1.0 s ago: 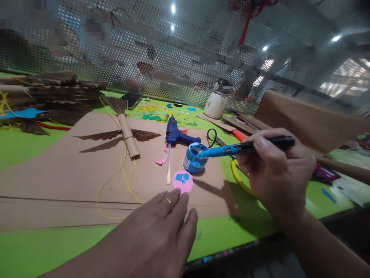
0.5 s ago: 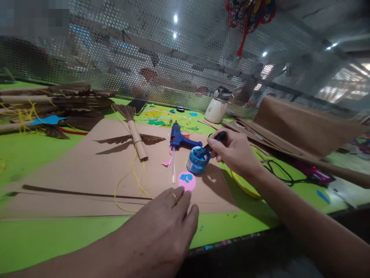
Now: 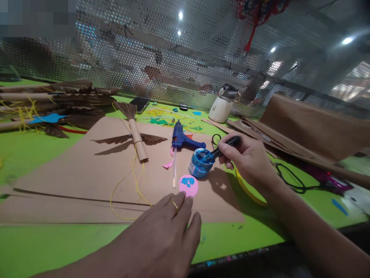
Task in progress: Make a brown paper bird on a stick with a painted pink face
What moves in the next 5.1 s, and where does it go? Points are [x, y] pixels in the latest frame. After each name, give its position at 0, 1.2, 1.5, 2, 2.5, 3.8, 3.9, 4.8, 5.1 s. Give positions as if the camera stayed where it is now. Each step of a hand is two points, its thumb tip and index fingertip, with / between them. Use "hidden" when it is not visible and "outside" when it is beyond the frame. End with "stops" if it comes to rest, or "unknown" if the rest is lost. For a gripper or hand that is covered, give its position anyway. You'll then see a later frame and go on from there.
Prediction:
black marker with blue paint on its tip: [221, 150] [215, 169] [215, 170] [216, 169] [218, 171] [216, 170] [216, 169] [220, 170] [216, 170]
left hand: [191, 239]/[202, 217] [191, 235]/[200, 215] [192, 234]/[200, 215] [189, 231]/[199, 216] [189, 229]/[198, 215] [184, 226]/[198, 214] [186, 227]/[200, 215] [191, 235]/[201, 215] [192, 237]/[200, 217]
right hand: [219, 145]/[221, 148] [217, 163]/[218, 166] [218, 163]/[220, 166] [218, 163]/[220, 165] [218, 163]/[221, 168] [216, 163]/[218, 167] [217, 163]/[219, 166] [222, 163]/[223, 167] [219, 164]/[219, 167]

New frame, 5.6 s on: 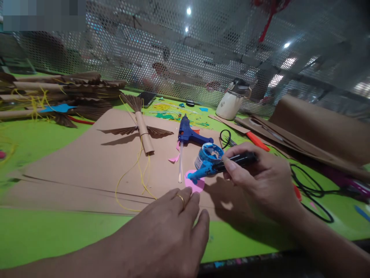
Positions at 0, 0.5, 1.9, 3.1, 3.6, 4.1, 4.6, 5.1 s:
black marker with blue paint on its tip: [222, 165] [224, 165] [222, 168] [224, 166] [265, 139] [234, 146] [228, 148] [247, 139]
left hand: [199, 233]/[206, 212] [199, 231]/[206, 211] [199, 239]/[207, 214] [198, 233]/[209, 213] [195, 237]/[211, 213] [197, 233]/[208, 217] [192, 230]/[202, 210] [196, 227]/[203, 208]
right hand: [226, 161]/[225, 164] [226, 160]/[227, 164] [225, 163]/[225, 168] [226, 160]/[226, 164] [279, 130]/[275, 135] [234, 140]/[235, 144] [229, 145]/[228, 148] [253, 131]/[252, 134]

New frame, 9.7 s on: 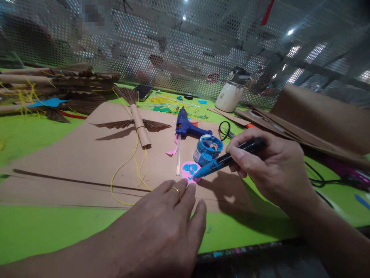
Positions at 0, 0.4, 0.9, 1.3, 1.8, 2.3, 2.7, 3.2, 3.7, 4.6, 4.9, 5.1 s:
black marker with blue paint on its tip: [228, 159] [225, 161] [229, 158] [226, 160] [227, 159] [227, 159] [225, 159] [225, 159] [226, 159] [245, 129] [222, 136] [233, 135]
right hand: [231, 150]/[231, 154] [227, 154]/[229, 157] [230, 150]/[231, 154] [227, 152]/[230, 155] [228, 151]/[230, 154] [228, 149]/[230, 154] [228, 152]/[230, 156] [227, 151]/[230, 156] [228, 151]/[230, 156] [253, 117]/[254, 122] [218, 132]/[220, 136] [236, 124]/[237, 130]

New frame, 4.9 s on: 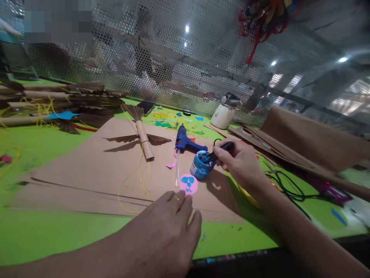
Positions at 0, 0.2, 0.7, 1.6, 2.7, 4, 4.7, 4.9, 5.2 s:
black marker with blue paint on its tip: [217, 153] [225, 153] [230, 170] [220, 175] [221, 174] [221, 172] [227, 168] [226, 169] [221, 172]
left hand: [190, 234]/[199, 220] [191, 233]/[200, 219] [194, 228]/[202, 214] [194, 229]/[202, 215] [194, 230]/[200, 216] [191, 231]/[204, 216] [193, 235]/[206, 217] [193, 231]/[202, 214] [194, 231]/[203, 215]
right hand: [214, 150]/[215, 153] [228, 145]/[229, 149] [232, 162]/[232, 162] [222, 169]/[223, 173] [222, 168]/[223, 171] [223, 165]/[225, 168] [228, 160]/[230, 163] [227, 160]/[229, 164] [223, 164]/[224, 167]

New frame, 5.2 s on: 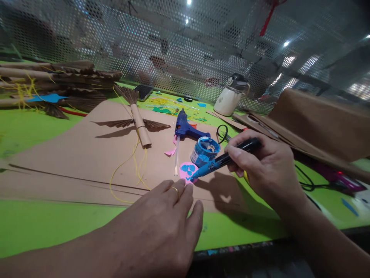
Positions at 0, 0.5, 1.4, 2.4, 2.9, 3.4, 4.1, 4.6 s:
right hand: [228, 150]/[228, 153] [223, 153]/[225, 156] [222, 154]/[223, 158] [234, 147]/[234, 149] [225, 151]/[227, 153] [221, 154]/[222, 156] [223, 155]/[224, 158] [222, 156]/[223, 161]

